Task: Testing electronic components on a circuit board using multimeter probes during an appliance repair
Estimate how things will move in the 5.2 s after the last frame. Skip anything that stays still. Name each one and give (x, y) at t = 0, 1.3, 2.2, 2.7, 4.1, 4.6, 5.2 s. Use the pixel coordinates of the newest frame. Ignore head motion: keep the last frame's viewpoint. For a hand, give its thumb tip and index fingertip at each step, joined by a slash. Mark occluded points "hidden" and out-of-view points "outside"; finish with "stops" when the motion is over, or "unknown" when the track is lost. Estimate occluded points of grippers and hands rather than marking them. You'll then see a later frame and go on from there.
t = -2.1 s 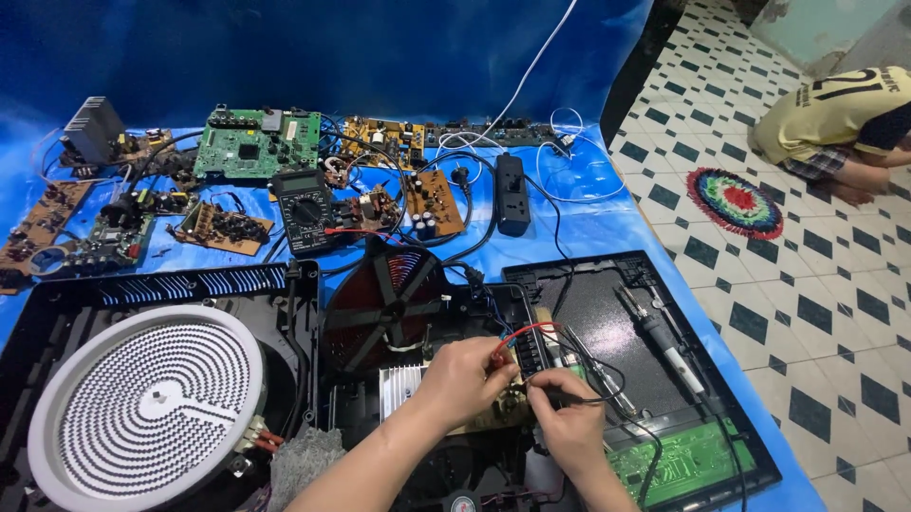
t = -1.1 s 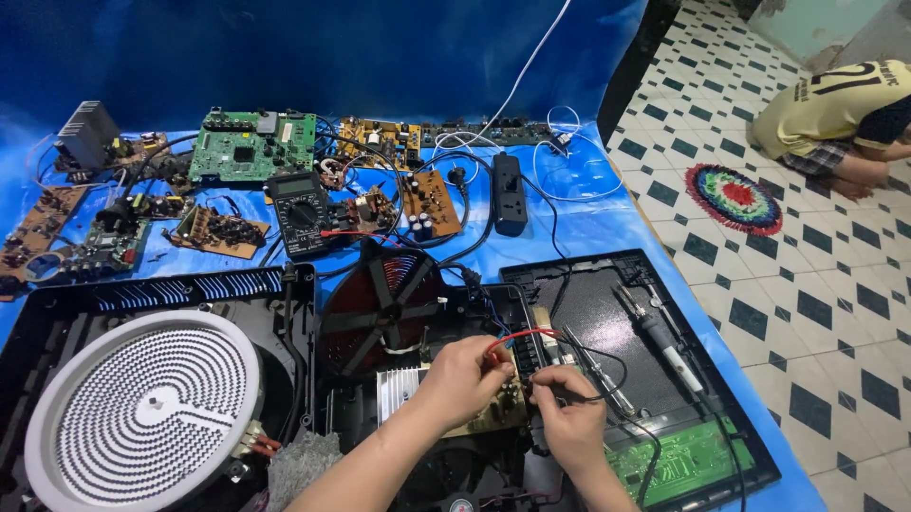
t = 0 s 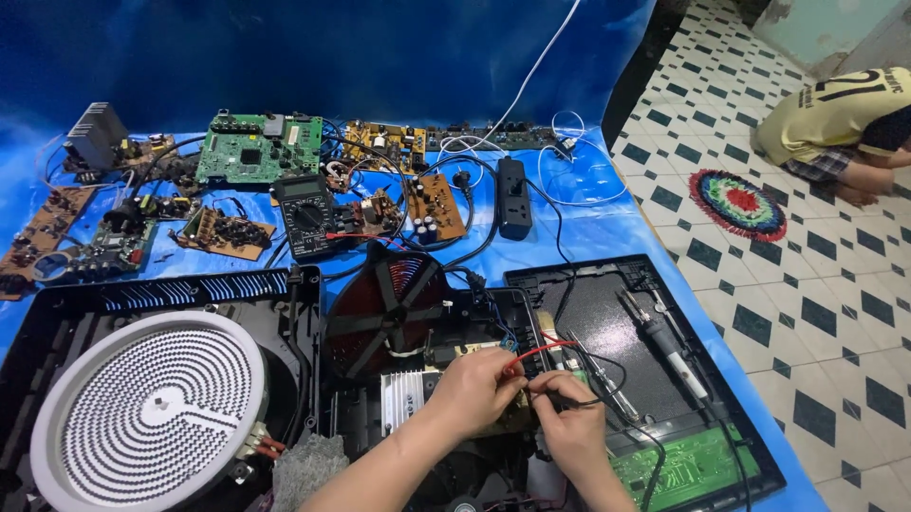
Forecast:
red multimeter probe: (510, 368) (508, 361) (502, 360) (490, 352) (500, 360) stops
left hand: (520, 381)/(513, 381) (518, 378)/(514, 375) (516, 375)/(509, 375) (507, 361)/(505, 365) (512, 374)/(506, 374) stops
right hand: (539, 396)/(531, 393) (535, 388)/(535, 383) (534, 392)/(528, 384) (557, 387)/(549, 381) (533, 389)/(529, 385) (529, 392)/(524, 388) (527, 393)/(524, 391)

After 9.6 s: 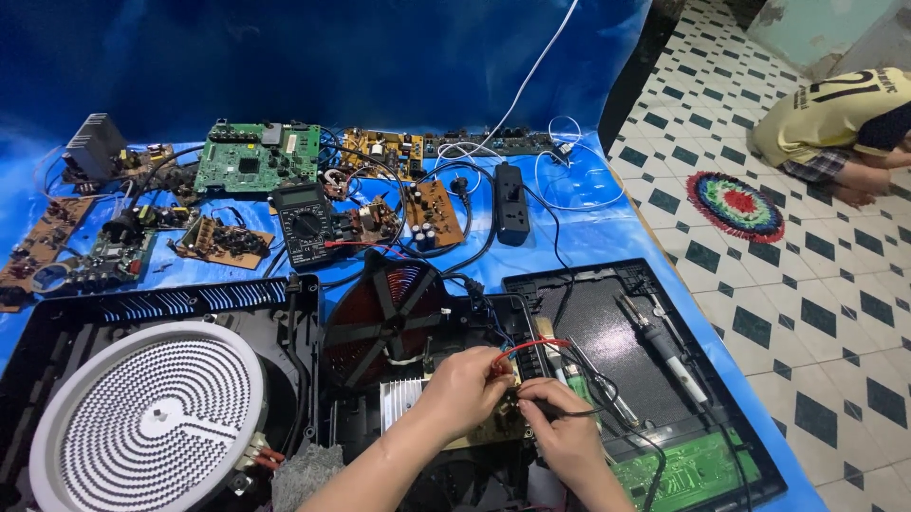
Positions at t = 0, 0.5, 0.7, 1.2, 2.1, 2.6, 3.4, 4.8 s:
black multimeter probe: (549, 408) (550, 409) (550, 409) (549, 409) (559, 404) (565, 404) (566, 405) (572, 401)
right hand: (522, 403)/(520, 402) (522, 401)/(519, 401) (523, 402)/(520, 400) (522, 402)/(519, 400) (534, 395)/(530, 391) (540, 394)/(535, 392) (541, 394)/(535, 391) (550, 392)/(542, 386)

